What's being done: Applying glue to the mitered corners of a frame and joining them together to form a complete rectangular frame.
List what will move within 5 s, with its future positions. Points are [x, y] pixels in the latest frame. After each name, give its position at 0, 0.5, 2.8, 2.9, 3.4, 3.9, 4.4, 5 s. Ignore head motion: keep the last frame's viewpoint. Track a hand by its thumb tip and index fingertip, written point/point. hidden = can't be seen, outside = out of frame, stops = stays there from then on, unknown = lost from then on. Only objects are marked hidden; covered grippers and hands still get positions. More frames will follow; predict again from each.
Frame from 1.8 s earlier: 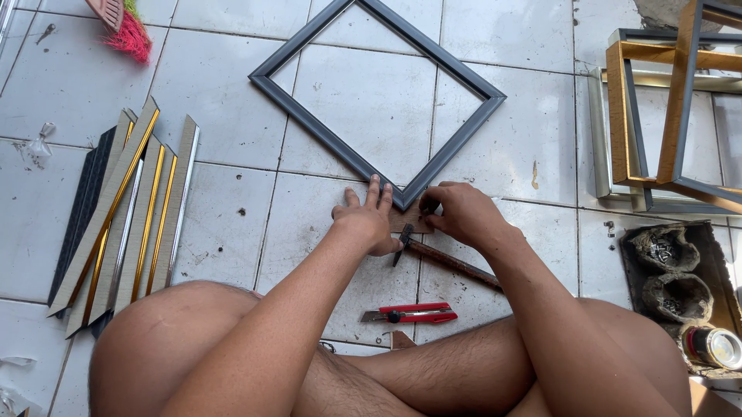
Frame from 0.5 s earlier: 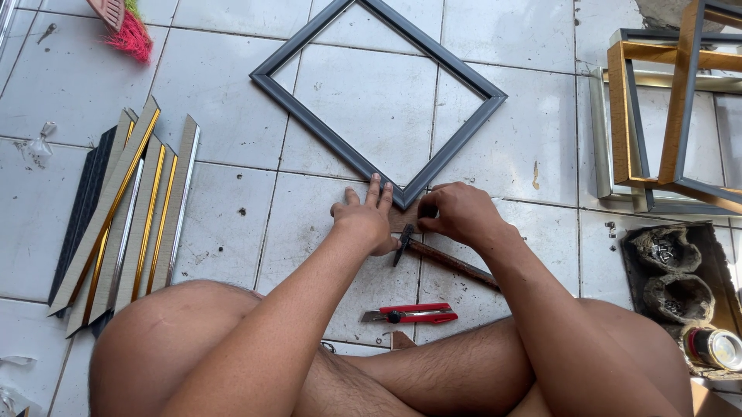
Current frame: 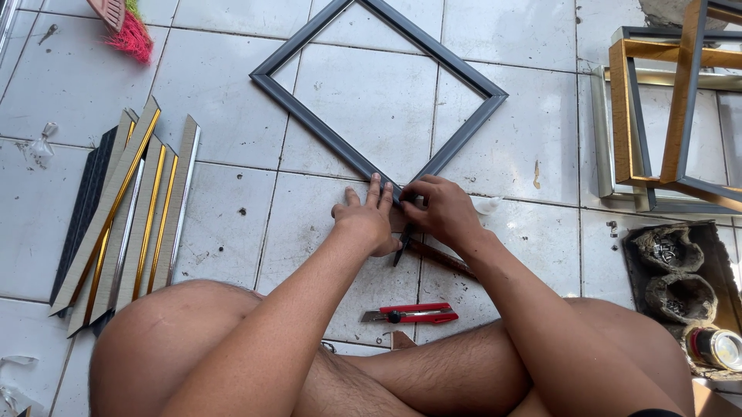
hammer with wooden handle: [442, 258] [442, 258] [443, 216] [436, 237] [441, 228] [436, 239] [428, 247] [418, 287]
right hand: [404, 204]/[403, 197] [411, 205]/[408, 198] [435, 228]/[423, 194] [434, 228]/[424, 193] [435, 227]/[430, 190] [430, 227]/[425, 195] [425, 243]/[427, 236] [404, 244]/[403, 248]

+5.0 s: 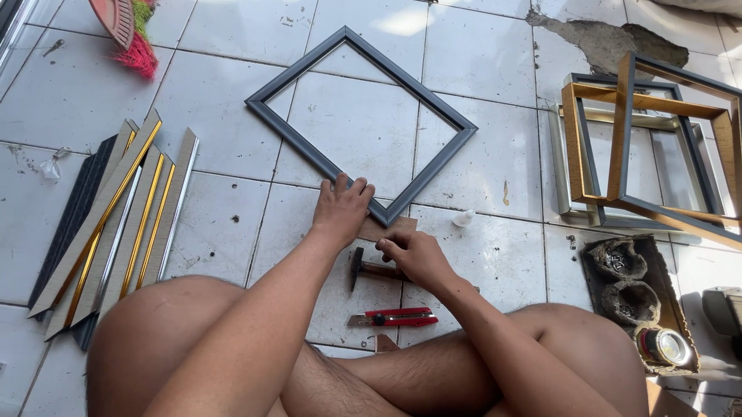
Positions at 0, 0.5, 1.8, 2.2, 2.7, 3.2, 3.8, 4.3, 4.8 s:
dark gray picture frame: [362, 122] [354, 148] [393, 123] [393, 125] stops
left hand: [362, 210]/[368, 188] [373, 219]/[365, 206] [361, 212]/[372, 200] [362, 221]/[378, 214] [367, 233]/[379, 218] [348, 255]/[371, 217] [356, 264]/[371, 219] stops
right hand: [383, 242]/[382, 247] [444, 194]/[422, 206] [397, 251]/[397, 221] [400, 252]/[401, 220] [404, 249]/[409, 229] [397, 209]/[401, 203] [391, 223]/[382, 200] [385, 226]/[382, 211] [386, 224]/[387, 213]

